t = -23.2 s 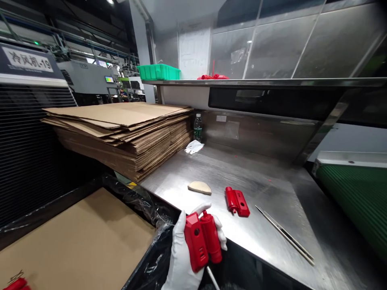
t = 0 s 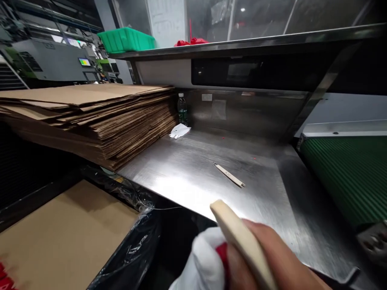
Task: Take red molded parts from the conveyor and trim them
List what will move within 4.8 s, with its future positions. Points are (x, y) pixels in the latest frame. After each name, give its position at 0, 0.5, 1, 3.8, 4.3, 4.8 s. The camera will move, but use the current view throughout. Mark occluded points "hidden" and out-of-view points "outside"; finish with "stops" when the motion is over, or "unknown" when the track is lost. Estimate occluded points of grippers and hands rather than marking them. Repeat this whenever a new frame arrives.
half-round wooden scraper: hidden hidden (247, 210) (239, 197) stops
pair of red molded parts joined by a runner: hidden hidden hidden hidden (351, 176) (218, 210)

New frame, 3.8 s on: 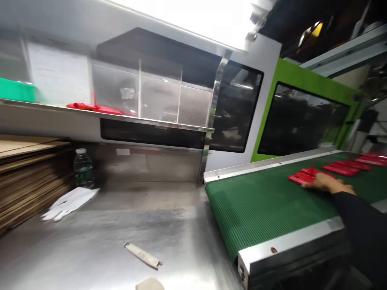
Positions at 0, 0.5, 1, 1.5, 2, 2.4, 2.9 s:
pair of red molded parts joined by a runner: hidden (205, 246) outside hidden hidden hidden outside

